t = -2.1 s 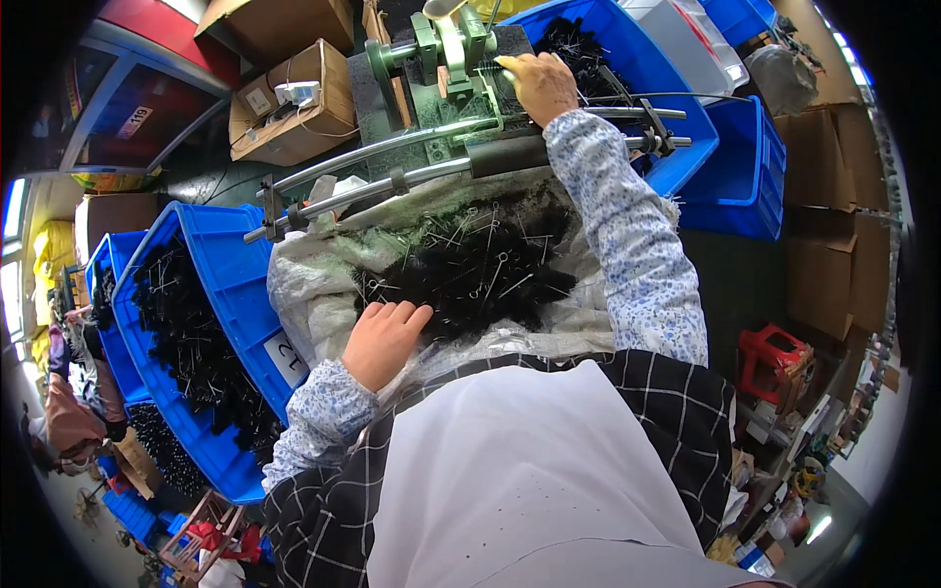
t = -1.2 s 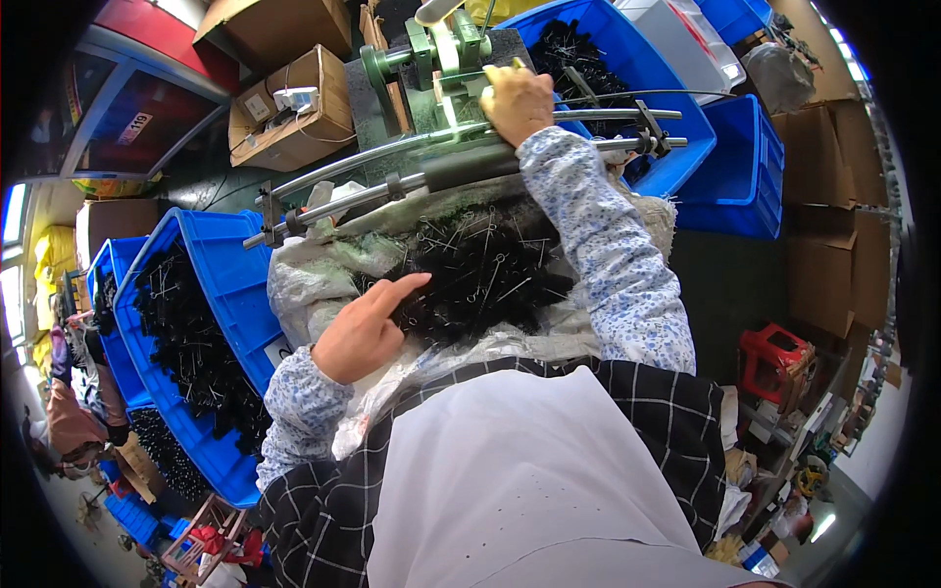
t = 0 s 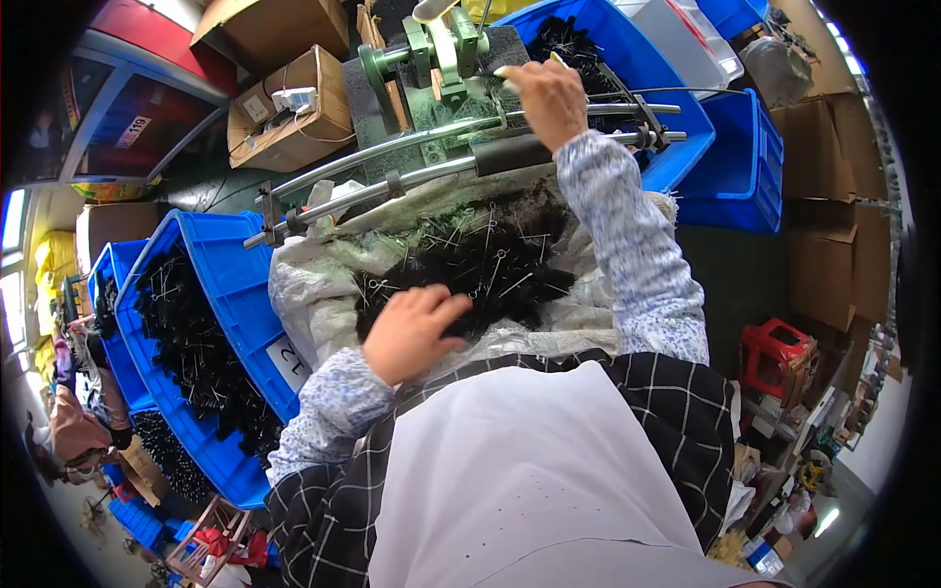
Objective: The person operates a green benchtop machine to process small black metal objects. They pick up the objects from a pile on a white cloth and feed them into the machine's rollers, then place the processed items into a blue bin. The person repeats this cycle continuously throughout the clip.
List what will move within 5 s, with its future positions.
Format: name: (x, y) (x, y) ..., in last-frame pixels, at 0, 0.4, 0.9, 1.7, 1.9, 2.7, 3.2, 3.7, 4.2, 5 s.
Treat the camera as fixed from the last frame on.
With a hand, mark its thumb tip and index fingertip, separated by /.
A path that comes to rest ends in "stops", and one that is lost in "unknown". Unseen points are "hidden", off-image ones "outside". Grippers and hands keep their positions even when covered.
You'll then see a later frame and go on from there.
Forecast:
sliding carriage with black grip: (513, 153) (513, 153) (513, 153) (456, 166) (505, 154) (506, 155) (506, 155) (506, 155) (506, 155) (493, 158)
black wire-stem brush: (493, 72) (495, 69) (492, 62) (452, 76) (494, 70) hidden hidden hidden hidden hidden
black wire-stem brush: hidden hidden hidden (421, 283) (414, 271) (473, 117) (491, 70) (485, 68) (487, 63) (485, 72)
black wire-stem brush: hidden hidden hidden hidden hidden hidden hidden (398, 321) (416, 313) (415, 305)
left hand: (454, 334)/(462, 297) (446, 335)/(462, 314) (442, 332)/(455, 320) (406, 302)/(401, 280) (387, 295)/(384, 272) (440, 291)/(431, 246) (440, 334)/(450, 323) (396, 330)/(409, 317) (400, 320)/(410, 307) (393, 314)/(398, 300)
right hand: (512, 86)/(498, 78) (525, 75)/(508, 67) (518, 67)/(500, 58) (479, 87)/(482, 77) (512, 79)/(518, 71) (491, 130)/(484, 117) (510, 76)/(503, 64) (503, 74)/(490, 68) (509, 67)/(496, 59) (505, 83)/(508, 66)

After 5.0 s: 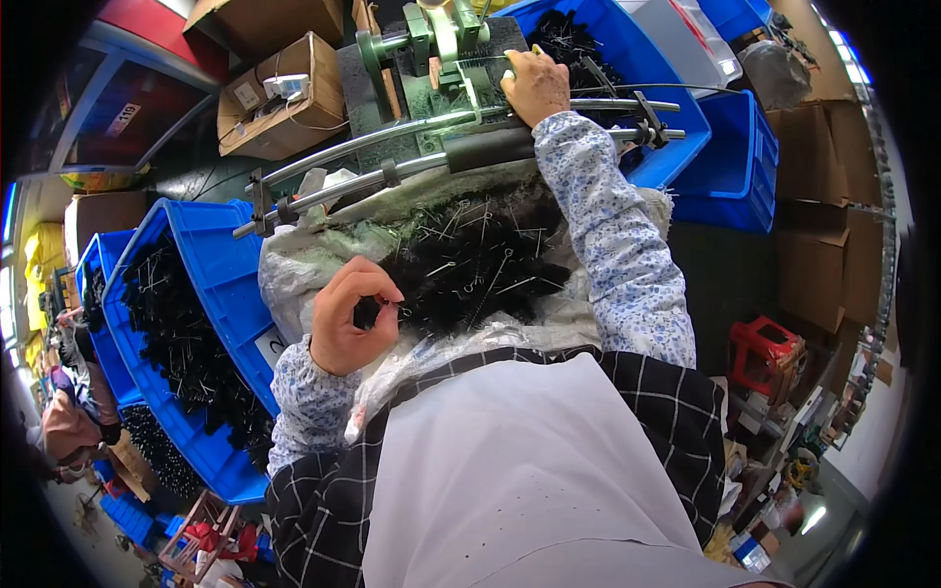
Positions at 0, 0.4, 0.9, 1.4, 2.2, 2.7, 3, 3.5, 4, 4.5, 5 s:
sliding carriage with black grip: (490, 148) (458, 155) (504, 146) (504, 146) (504, 146) (436, 159) (497, 147) (507, 145) stops
black wire-stem brush: (484, 62) (456, 66) (555, 40) hidden hidden hidden hidden hidden hidden hidden hidden
black wire-stem brush: (409, 297) (412, 276) (408, 243) (466, 85) (484, 59) (442, 66) (492, 58) hidden hidden hidden hidden
black wire-stem brush: hidden hidden hidden hidden (423, 259) (421, 266) (407, 261) (433, 214) (478, 80) (491, 59) (485, 58)
black wire-stem brush: hidden hidden hidden hidden hidden hidden hidden hidden (388, 288) (411, 255) (409, 253)
left hand: (386, 307)/(391, 292) (381, 299)/(386, 284) (384, 259)/(385, 239) (414, 246)/(400, 208) (427, 269)/(425, 250) (410, 272)/(411, 256) (377, 275)/(378, 259) (404, 237)/(400, 222) (374, 229)/(375, 225) (410, 256)/(411, 244) (411, 259)/(409, 243)
right hand: (503, 74)/(507, 57) (478, 76)/(482, 60) (568, 41)/(569, 36) (489, 105)/(479, 91) (504, 69)/(504, 43) (465, 80)/(471, 64) (514, 71)/(519, 60) (595, 38)/(605, 27) (491, 109)/(484, 96) (507, 65)/(504, 61) (504, 63)/(491, 53)

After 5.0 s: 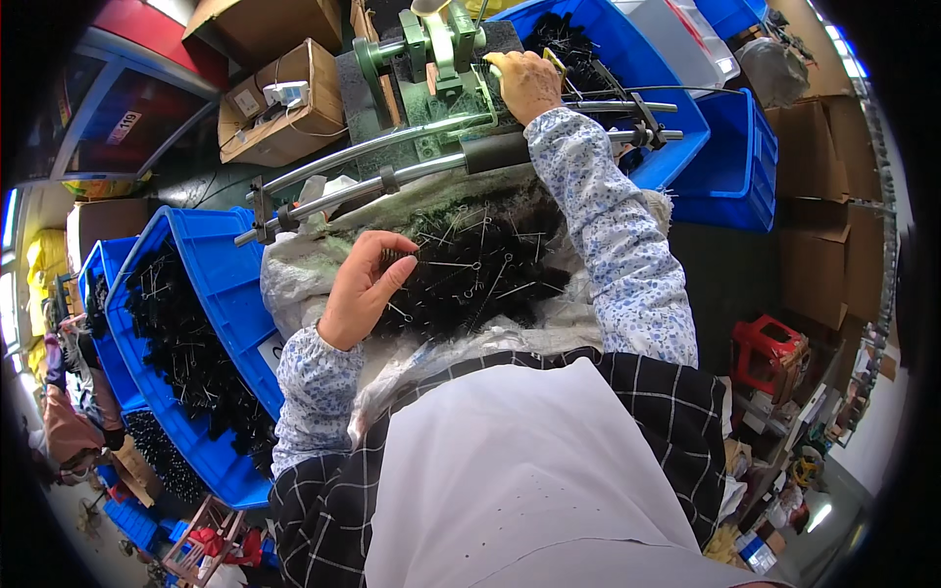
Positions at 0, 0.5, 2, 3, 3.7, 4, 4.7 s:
sliding carriage with black grip: (500, 151) (501, 150) (508, 149) (508, 149) (444, 161) (513, 147) (509, 146)
black wire-stem brush: (409, 259) (412, 262) (456, 198) (484, 60) (442, 71) (498, 62) hidden
black wire-stem brush: hidden hidden hidden (429, 274) (424, 272) (429, 244) (447, 180)
left hand: (411, 265)/(409, 249) (415, 264)/(415, 247) (445, 217)/(439, 190) (434, 281)/(433, 258) (423, 281)/(425, 254) (420, 260)/(430, 228) (439, 232)/(435, 199)
right hand: (502, 68)/(489, 57) (508, 72)/(512, 53) (480, 196)/(469, 168) (504, 65)/(494, 51) (468, 81)/(474, 75) (523, 63)/(526, 56) (478, 172)/(466, 154)

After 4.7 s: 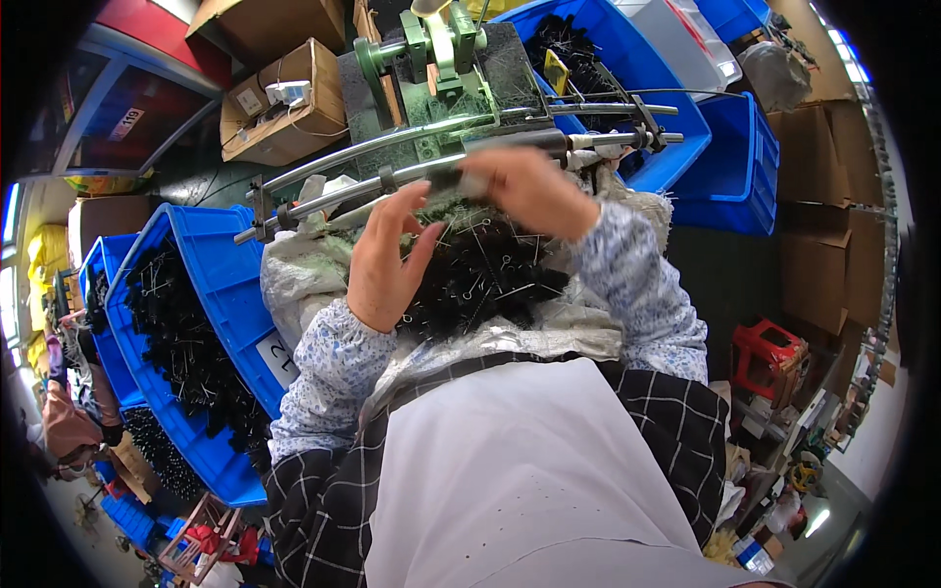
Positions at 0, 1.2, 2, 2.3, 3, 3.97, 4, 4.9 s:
sliding carriage with black grip: (515, 144) (515, 144) (432, 165) (500, 152) (507, 148) (500, 151) stops
black wire-stem brush: (445, 181) (487, 65) (440, 74) (493, 66) hidden hidden hidden hidden
black wire-stem brush: hidden hidden (453, 270) (415, 232) (435, 184) (496, 64) (498, 66) (508, 59)
left hand: (437, 232)/(433, 200) (472, 301)/(488, 291) (455, 286)/(454, 258) (396, 257)/(393, 234) (422, 209)/(409, 181) (417, 274)/(418, 245) (413, 274)/(413, 246) (376, 258)/(375, 228)
right hand: (477, 173)/(465, 155) (506, 71)/(500, 61) (462, 81)/(465, 74) (511, 74)/(513, 59) (454, 187)/(441, 159) (506, 76)/(513, 50) (511, 77)/(518, 55) (533, 59)/(527, 50)

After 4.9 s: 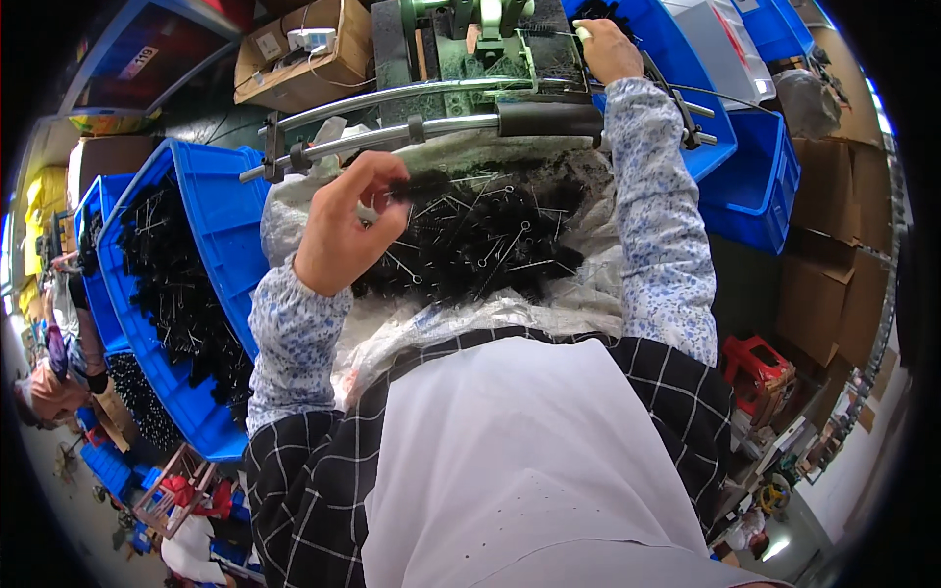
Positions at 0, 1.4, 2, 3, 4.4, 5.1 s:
sliding carriage with black grip: (550, 119) (550, 119) (477, 121) (542, 119) (502, 120) (540, 117)
black wire-stem brush: (425, 188) (521, 28) (487, 34) hidden hidden hidden
black wire-stem brush: hidden hidden (442, 229) (463, 129) (506, 34) (555, 34)
black wire-stem brush: hidden hidden hidden hidden (404, 228) (414, 174)
left hand: (396, 208)/(400, 176) (442, 266)/(452, 216) (444, 248)/(453, 214) (438, 153)/(435, 131) (388, 244)/(389, 211) (392, 190)/(391, 166)
right hand: (577, 36)/(572, 26) (543, 37)/(533, 22) (506, 50)/(512, 34) (492, 135)/(481, 107) (525, 52)/(531, 33) (581, 33)/(572, 26)

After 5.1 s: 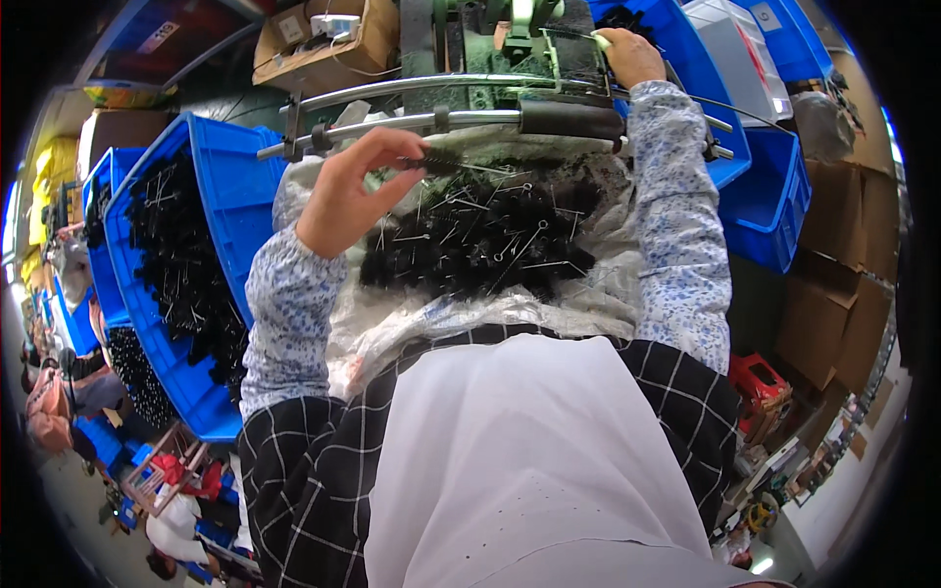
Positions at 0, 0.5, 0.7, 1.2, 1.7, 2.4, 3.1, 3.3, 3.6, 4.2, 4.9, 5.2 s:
sliding carriage with black grip: (570, 119) (570, 119) (570, 119) (570, 119) (563, 116) (549, 118) (566, 117) (566, 117) (566, 117) (566, 117) (500, 115) (560, 118)
black wire-stem brush: (435, 163) (479, 136) (555, 39) (550, 36) (563, 35) (550, 34) hidden hidden hidden hidden hidden hidden
black wire-stem brush: hidden hidden hidden (382, 264) (360, 226) (368, 164) (471, 126) (519, 57) (558, 38) (552, 32) (509, 33) (558, 32)
black wire-stem brush: hidden hidden hidden hidden hidden hidden hidden hidden (370, 249) (376, 181) (379, 154) (374, 160)
left hand: (412, 178)/(412, 153) (453, 152)/(447, 121) (387, 233)/(367, 191) (390, 283)/(380, 239) (364, 243)/(365, 216) (356, 188)/(365, 163) (447, 150)/(446, 124) (398, 194)/(380, 153) (376, 263)/(368, 233) (372, 201)/(368, 170) (365, 183)/(350, 155) (363, 180)/(354, 154)
right hand: (604, 37)/(595, 30) (492, 148)/(480, 117) (570, 53)/(562, 46) (570, 44)/(562, 30) (575, 49)/(585, 28) (570, 50)/(576, 35) (497, 140)/(493, 106) (542, 73)/(531, 60) (583, 48)/(570, 35) (574, 45)/(567, 22) (531, 46)/(537, 33) (590, 39)/(591, 30)

